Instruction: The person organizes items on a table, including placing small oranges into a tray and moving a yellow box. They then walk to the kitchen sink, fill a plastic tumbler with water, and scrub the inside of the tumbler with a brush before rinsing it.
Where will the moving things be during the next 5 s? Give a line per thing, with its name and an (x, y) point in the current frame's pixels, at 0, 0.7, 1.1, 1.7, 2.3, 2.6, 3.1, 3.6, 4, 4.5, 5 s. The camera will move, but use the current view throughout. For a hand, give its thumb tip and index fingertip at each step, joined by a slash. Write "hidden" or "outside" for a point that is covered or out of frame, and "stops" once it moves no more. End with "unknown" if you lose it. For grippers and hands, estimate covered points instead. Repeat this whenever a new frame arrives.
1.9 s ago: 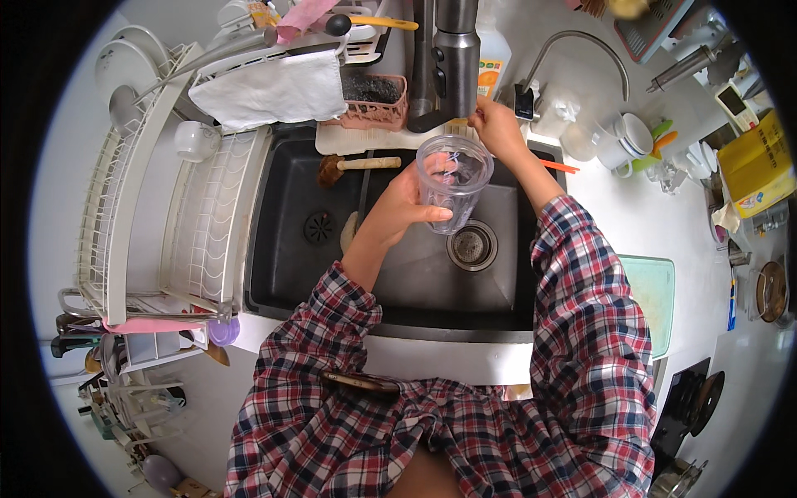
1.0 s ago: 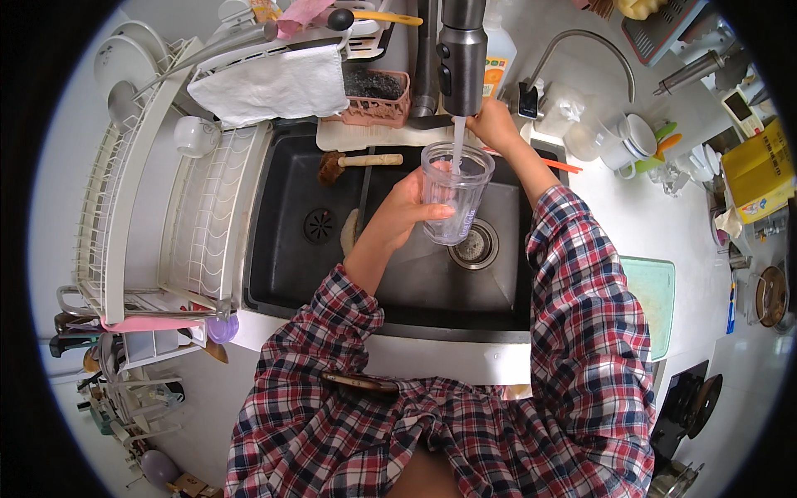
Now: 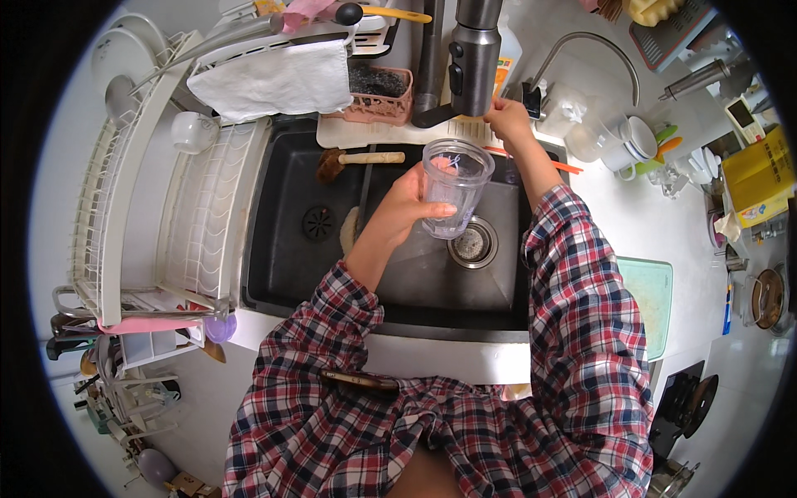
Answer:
clear plastic tumbler: (455, 187) (440, 214) (449, 231) (449, 234) (442, 223) (450, 230) (475, 261) (472, 247) (471, 254) (456, 225) (459, 237)
long purple plastic spoon: hidden (599, 205) (618, 258) (610, 270) (629, 289) (623, 287) (610, 285) (609, 321) stops
left hand: (452, 211)/(450, 164) (446, 251)/(435, 196) (447, 262)/(435, 215) (446, 265)/(437, 218) (446, 260)/(436, 205) (452, 267)/(445, 213) (474, 281)/(471, 222) (457, 260)/(466, 215) (449, 264)/(471, 225) (440, 242)/(453, 200) (439, 253)/(458, 211)
right hand: (473, 101)/(484, 116) (654, 189)/(631, 187) (669, 259)/(640, 254) (642, 276)/(622, 267) (614, 308)/(616, 300) (617, 303)/(617, 296) (608, 304)/(609, 298) (559, 304)/(569, 279) (480, 310)/(455, 265) (468, 266)/(451, 233) (488, 242)/(461, 229)

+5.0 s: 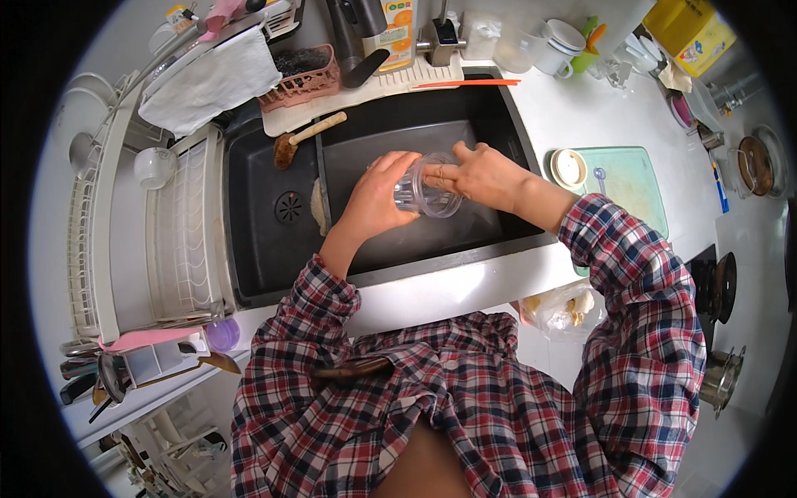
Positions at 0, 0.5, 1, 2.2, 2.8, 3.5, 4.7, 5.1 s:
clear plastic tumbler: (428, 186) (428, 184) (421, 177) (401, 172) (407, 192) (399, 194) stops
left hand: (414, 209)/(419, 159) (413, 207)/(415, 156) (410, 200)/(410, 151) (352, 170)/(388, 164) (367, 168)/(388, 169) (363, 173)/(388, 173) (357, 170)/(384, 168) (356, 166)/(381, 163)
right hand: (461, 184)/(431, 179) (450, 225)/(422, 209) (442, 214)/(416, 197) (413, 206)/(408, 198) (440, 201)/(409, 190) (392, 255)/(375, 219) (418, 243)/(390, 214) (425, 234)/(405, 202)

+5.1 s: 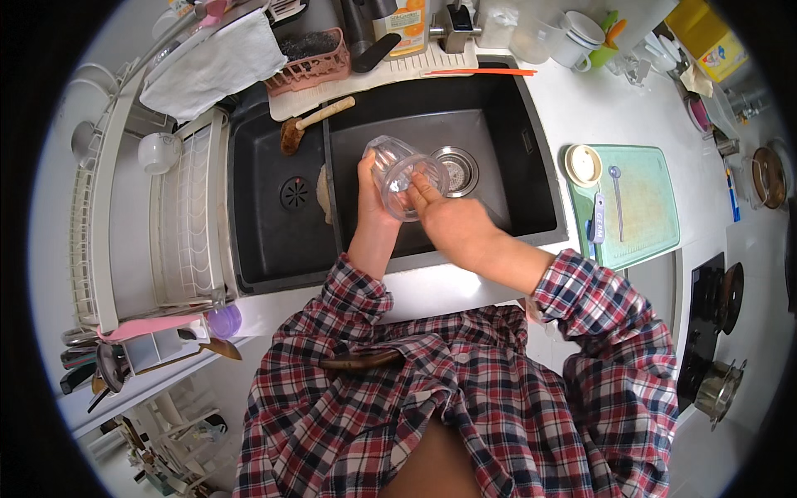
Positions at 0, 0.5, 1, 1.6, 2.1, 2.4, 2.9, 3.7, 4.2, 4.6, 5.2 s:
left hand: (369, 149)/(395, 147) (373, 149)/(399, 148) (373, 152)/(398, 153) (375, 145)/(397, 147) (378, 150)/(398, 155) (387, 150)/(406, 154) (383, 152)/(401, 155) (361, 156)/(406, 152) (377, 158)/(407, 157) (375, 156)/(403, 158) (381, 160)/(409, 164)
right hand: (439, 221)/(418, 187) (445, 214)/(415, 191) (416, 235)/(396, 192) (449, 206)/(421, 178) (434, 225)/(404, 194) (460, 197)/(430, 175) (422, 234)/(399, 203) (410, 207)/(399, 189) (457, 205)/(426, 189) (446, 214)/(418, 186) (434, 233)/(404, 207)

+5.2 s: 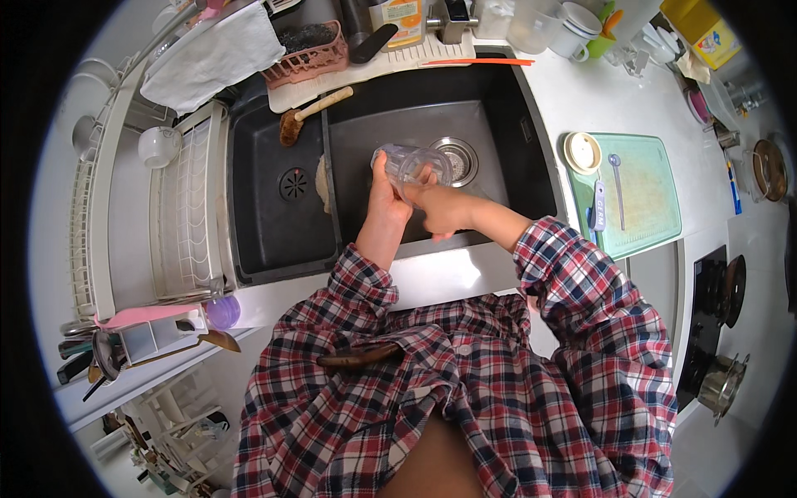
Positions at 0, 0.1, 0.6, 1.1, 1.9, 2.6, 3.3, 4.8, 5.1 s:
clear plastic tumbler: (413, 173) (417, 176) (414, 171) (414, 166) (414, 147) (421, 172) (408, 162) (417, 162) (409, 162)
left hand: (379, 149)/(408, 154) (385, 149)/(412, 154) (380, 144)/(407, 148) (380, 141)/(408, 150) (362, 142)/(416, 144) (384, 146)/(408, 147) (375, 139)/(402, 143) (384, 137)/(411, 139) (377, 136)/(401, 143)
right hand: (433, 222)/(402, 197) (448, 211)/(415, 192) (445, 205)/(417, 178) (439, 212)/(402, 183) (422, 184)/(411, 169) (461, 185)/(430, 166) (428, 216)/(396, 182) (454, 170)/(424, 154) (430, 206)/(403, 182)

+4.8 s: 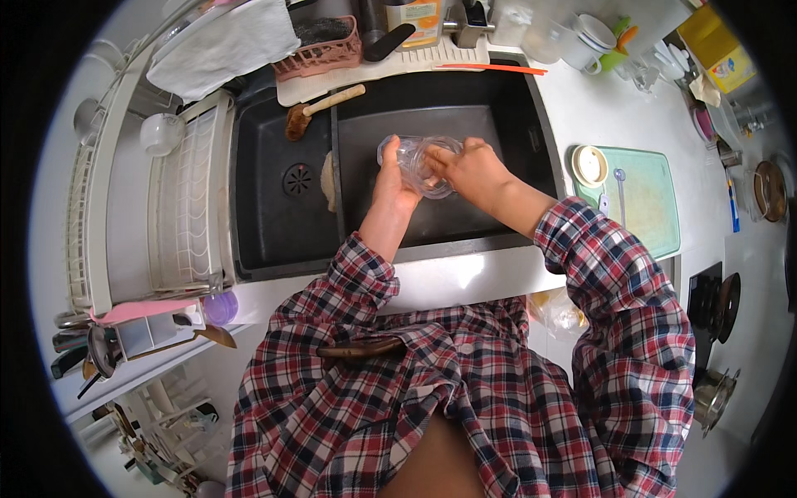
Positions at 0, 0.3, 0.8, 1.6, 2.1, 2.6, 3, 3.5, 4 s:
clear plastic tumbler: (422, 164) (414, 164) (421, 164) (406, 158) (423, 161) (415, 165) (423, 170) (419, 163) (417, 167)
left hand: (391, 137)/(417, 141) (384, 136)/(407, 144) (389, 131)/(409, 138) (359, 146)/(398, 144) (381, 136)/(410, 138) (376, 141)/(403, 143) (384, 141)/(407, 145) (381, 133)/(405, 138) (377, 138)/(401, 144)
right hand: (460, 174)/(430, 157) (435, 209)/(408, 183) (443, 192)/(410, 176) (403, 198)/(389, 187) (464, 166)/(432, 154) (436, 219)/(408, 183) (456, 206)/(422, 182) (457, 192)/(428, 166) (451, 205)/(420, 180)

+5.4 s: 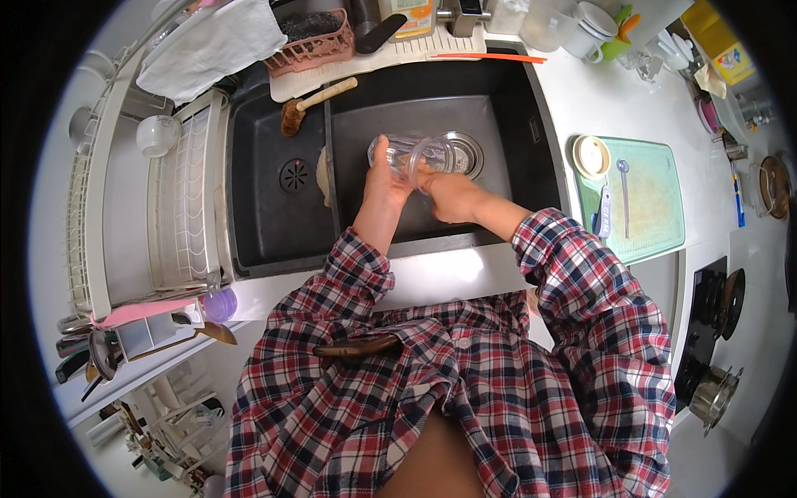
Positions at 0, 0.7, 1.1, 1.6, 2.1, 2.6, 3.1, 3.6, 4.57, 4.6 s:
left hand: (377, 136)/(401, 142) (375, 131)/(405, 138) (353, 140)/(400, 134) (371, 132)/(404, 132) (367, 142)/(401, 143) (376, 136)/(407, 143) stops
right hand: (435, 202)/(408, 172) (447, 182)/(427, 169) (405, 187)/(396, 169) (460, 162)/(423, 152) (434, 209)/(404, 187) (456, 192)/(419, 177) (445, 189)/(415, 166) (450, 195)/(419, 177) (438, 188)/(423, 173) (447, 183)/(430, 169)

